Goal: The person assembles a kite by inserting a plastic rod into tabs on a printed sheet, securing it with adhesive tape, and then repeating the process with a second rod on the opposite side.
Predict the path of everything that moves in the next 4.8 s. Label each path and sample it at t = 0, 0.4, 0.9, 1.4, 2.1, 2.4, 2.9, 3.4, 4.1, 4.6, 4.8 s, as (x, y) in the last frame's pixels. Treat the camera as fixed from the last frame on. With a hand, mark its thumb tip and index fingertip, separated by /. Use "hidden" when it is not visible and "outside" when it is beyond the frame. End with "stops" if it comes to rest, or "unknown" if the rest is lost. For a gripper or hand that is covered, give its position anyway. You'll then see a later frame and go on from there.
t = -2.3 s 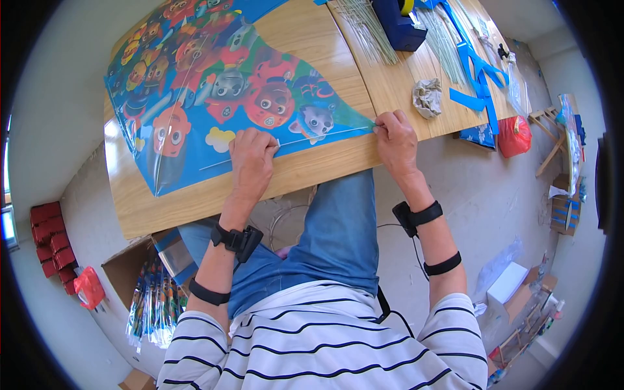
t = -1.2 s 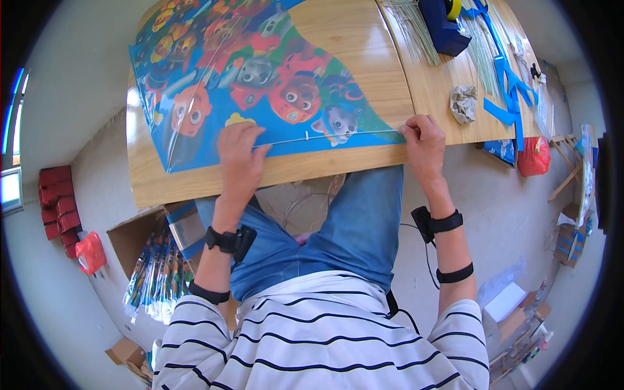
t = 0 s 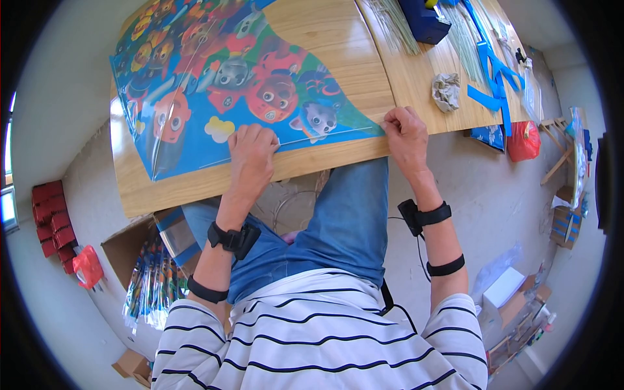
thin white rod with connector: (291, 143) (287, 144) (285, 146) (284, 145) (283, 146) (283, 145) (279, 145) stops
left hand: (274, 146)/(273, 144) (274, 147)/(273, 145) (275, 143)/(274, 138) (273, 142)/(274, 139) (270, 144)/(274, 138) (270, 141)/(273, 136) (264, 148)/(261, 145) (264, 147)/(263, 142) (267, 140)/(268, 135) (264, 148)/(262, 146) (264, 147)/(263, 145)
right hand: (387, 122)/(389, 121) (375, 124)/(380, 124) stops

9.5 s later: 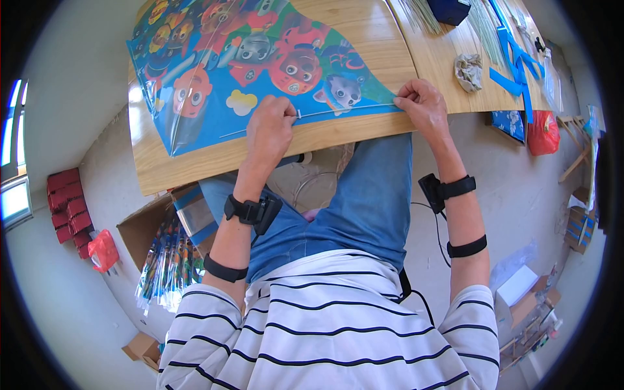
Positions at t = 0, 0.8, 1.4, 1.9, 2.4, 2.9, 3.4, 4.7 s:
thin white rod with connector: (301, 116) (303, 115) (317, 109) (353, 93) (263, 154) stops
thin white plain rod: hidden hidden hidden hidden hidden (437, 17) (325, 37) (274, 50)
left hand: (290, 117)/(288, 114) (289, 117)/(288, 114) (294, 114)/(291, 110) (328, 110)/(324, 103) (352, 116)/(349, 109) (355, 111)/(353, 103) (367, 87)/(366, 87) (337, 152)/(330, 157)
right hand: (397, 101)/(404, 99) (401, 97)/(403, 96) (451, 51)/(453, 50) (468, 2)/(467, 5) (445, 36)/(447, 35) (452, 37)/(450, 38) (424, 151)/(432, 155) (357, 212)/(362, 209)

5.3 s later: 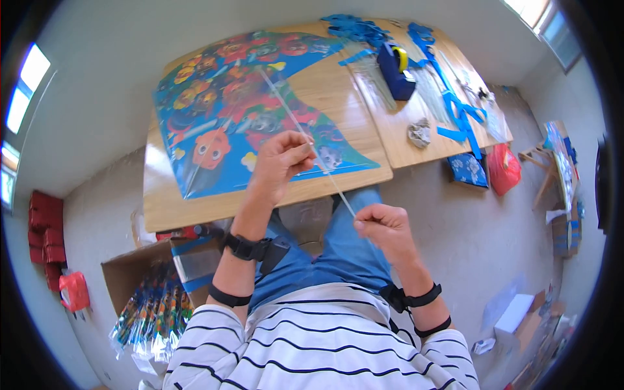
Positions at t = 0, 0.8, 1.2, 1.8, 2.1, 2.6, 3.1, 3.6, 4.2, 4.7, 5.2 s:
thin white plain rod: (308, 142) (317, 158) (328, 155) (342, 151) (341, 150) (355, 149) (426, 149) (415, 150) (367, 94) hidden hidden
strip of clear tape: hidden hidden hidden hidden (409, 79) (415, 77) (448, 150) (446, 158) (439, 143) (434, 155) (430, 167)
left hand: (306, 143)/(305, 145) (310, 146)/(308, 151) (320, 144)/(319, 148) (338, 143)/(337, 146) (338, 143)/(336, 146) (349, 136)/(349, 139) (422, 134)/(420, 135) (411, 131)/(410, 132) (370, 101)/(370, 104) (410, 86)/(406, 86) (410, 82)/(411, 76)
right hand: (357, 224)/(356, 225) (419, 132)/(422, 125) (430, 124)/(430, 124) (413, 78)/(413, 80) (410, 75)/(415, 79) (419, 88)/(421, 84) (468, 223)/(465, 223) (458, 228)/(459, 227) (462, 229)/(464, 222) (449, 230)/(451, 225) (435, 246)/(436, 243)

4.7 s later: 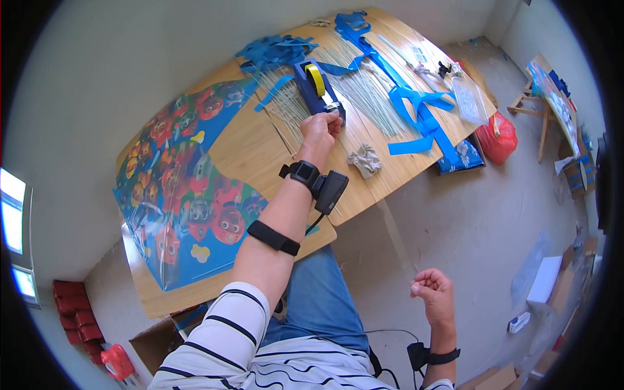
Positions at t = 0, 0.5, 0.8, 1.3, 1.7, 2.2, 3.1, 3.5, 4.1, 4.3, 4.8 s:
strip of clear tape: (380, 200) (365, 233) (278, 279) (194, 320) (199, 310) (206, 277) (225, 267) (227, 266) (226, 266) (227, 266) (231, 264)
left hand: (335, 111)/(330, 113) (294, 142)/(299, 127) (151, 256)/(151, 247) (129, 324)/(125, 321) (147, 319)/(142, 315) (145, 296)/(143, 293) (163, 287)/(160, 285) (165, 286)/(163, 283) (170, 285)/(168, 282) (169, 283)/(167, 281) (173, 284)/(167, 276)
right hand: (414, 287)/(418, 279) (406, 298)/(407, 294) (376, 297)/(376, 294) (300, 292)/(295, 290) (290, 279)/(282, 275) (290, 240)/(289, 237) (306, 225)/(306, 224) (309, 222)/(311, 221) stops

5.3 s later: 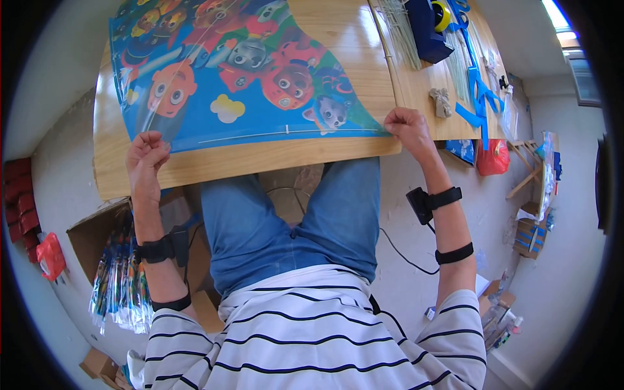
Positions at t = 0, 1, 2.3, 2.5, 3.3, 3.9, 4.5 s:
left hand: (164, 146)/(158, 134) (156, 147)/(150, 133) (175, 146)/(168, 137) stops

